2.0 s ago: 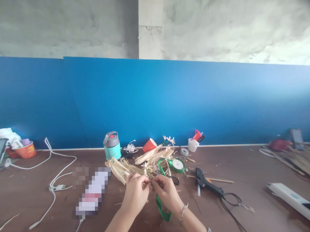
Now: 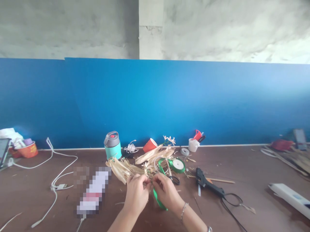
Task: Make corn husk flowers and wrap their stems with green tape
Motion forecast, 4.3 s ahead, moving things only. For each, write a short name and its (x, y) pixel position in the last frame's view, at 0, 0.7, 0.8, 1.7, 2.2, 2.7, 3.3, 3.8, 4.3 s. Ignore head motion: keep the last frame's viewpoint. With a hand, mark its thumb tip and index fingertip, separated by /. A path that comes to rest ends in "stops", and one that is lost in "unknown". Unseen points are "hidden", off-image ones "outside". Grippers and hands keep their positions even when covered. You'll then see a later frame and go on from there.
black hot glue gun: (206, 182) (206, 182) (206, 182) (206, 182) (206, 182) (206, 182) (201, 178) (199, 171) hidden
green ribbon tape: (158, 199) (163, 204) (163, 205) (165, 205) (163, 205) (171, 204) (158, 200) stops

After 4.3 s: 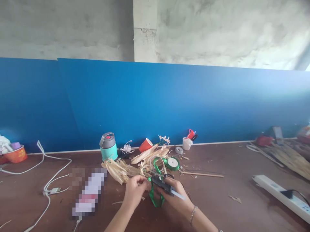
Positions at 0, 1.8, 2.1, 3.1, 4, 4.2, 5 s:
black hot glue gun: hidden (162, 186) (161, 187) hidden (192, 176) (195, 180) (195, 180)
green ribbon tape: (154, 198) (154, 199) (154, 199) (154, 198) (154, 197) (154, 198) (160, 204)

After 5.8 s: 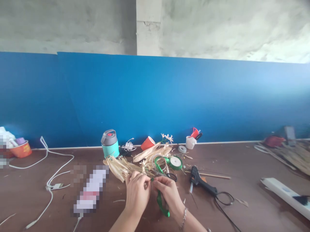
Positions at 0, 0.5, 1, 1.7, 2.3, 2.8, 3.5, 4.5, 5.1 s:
green ribbon tape: (162, 204) (161, 203) (162, 204) (161, 203) (161, 203) (162, 203) (163, 205) (166, 209) (166, 205)
right hand: (152, 181)/(154, 185) (153, 181)/(155, 185) (153, 179)/(155, 184) (153, 179)/(155, 183) (154, 178)/(155, 182) (153, 178)/(154, 183) (154, 179)/(152, 182) (156, 180)/(154, 184) (158, 177)/(157, 181)

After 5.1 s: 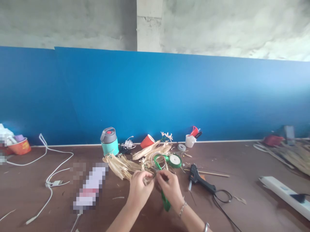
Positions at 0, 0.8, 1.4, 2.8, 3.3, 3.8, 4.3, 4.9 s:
black-handled scissors: (170, 174) (170, 174) (170, 174) (170, 174) (170, 174) (170, 174) (166, 179) (174, 181)
green ribbon tape: (165, 202) (164, 202) (164, 203) (160, 196) (159, 195) (159, 195) (159, 188) (165, 193)
corn husk flower: (149, 179) (149, 183) (149, 184) (147, 184) (147, 183) (146, 183) (145, 182) (142, 180)
left hand: (152, 177)/(152, 178) (151, 177)/(152, 185) (149, 180)/(150, 185) (147, 179)/(149, 183) (148, 177)/(148, 185) (149, 177)/(149, 182) (148, 173)/(147, 179) (143, 171)/(143, 175)
right hand: (157, 174)/(156, 179) (154, 178)/(156, 185) (153, 179)/(153, 184) (159, 174)/(159, 178) (165, 174)/(164, 181) (163, 167)/(163, 174) (170, 185)/(165, 173) (168, 178)/(166, 177)

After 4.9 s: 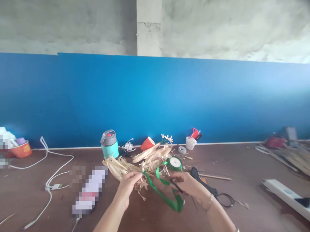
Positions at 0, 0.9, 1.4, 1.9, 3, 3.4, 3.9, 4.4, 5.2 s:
black-handled scissors: (175, 185) (162, 200) (155, 195) (155, 195) (154, 194) stops
green ribbon tape: (166, 197) (168, 183) (175, 183) (176, 182) (171, 184) (171, 184) (170, 184) (171, 183) (165, 171)
corn husk flower: (142, 183) (143, 183) (148, 184) stops
left hand: (144, 174)/(143, 179) (143, 172)/(142, 177) (148, 178)/(146, 181) (150, 180)/(147, 183) (150, 178)/(146, 184) (149, 178)/(145, 185) (149, 179)/(145, 185) stops
right hand: (169, 181)/(167, 180) (156, 207)/(157, 203) (149, 202)/(149, 196) (148, 202)/(150, 195) (146, 195)/(148, 195) (147, 194)/(150, 196) (144, 195)/(149, 195) (145, 194)/(148, 194) (145, 196)/(150, 195)

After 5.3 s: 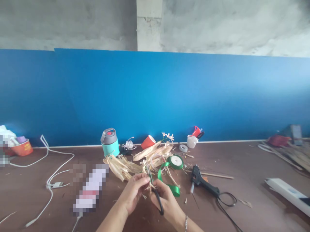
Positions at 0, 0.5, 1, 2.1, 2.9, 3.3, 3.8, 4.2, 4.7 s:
black-handled scissors: (155, 191) (158, 187) (161, 189) (161, 199) stops
corn husk flower: (149, 184) (147, 181) (145, 179) (158, 196) (158, 198) (160, 200) (154, 190) (146, 172) (147, 175)
left hand: (151, 179)/(147, 185) (149, 176)/(146, 182) (146, 175)/(146, 171) (159, 192)/(157, 192) (163, 189)/(158, 195) (162, 189)/(159, 196) (161, 185)/(161, 182) (149, 174)/(146, 183) (152, 177)/(153, 176)
right hand: (145, 195)/(151, 194) (151, 188)/(155, 185) (162, 195)/(163, 185) (157, 179)/(159, 186) (156, 180)/(158, 188) (157, 179)/(159, 185) (160, 178)/(160, 181) (160, 177)/(159, 183) (156, 178)/(156, 187)

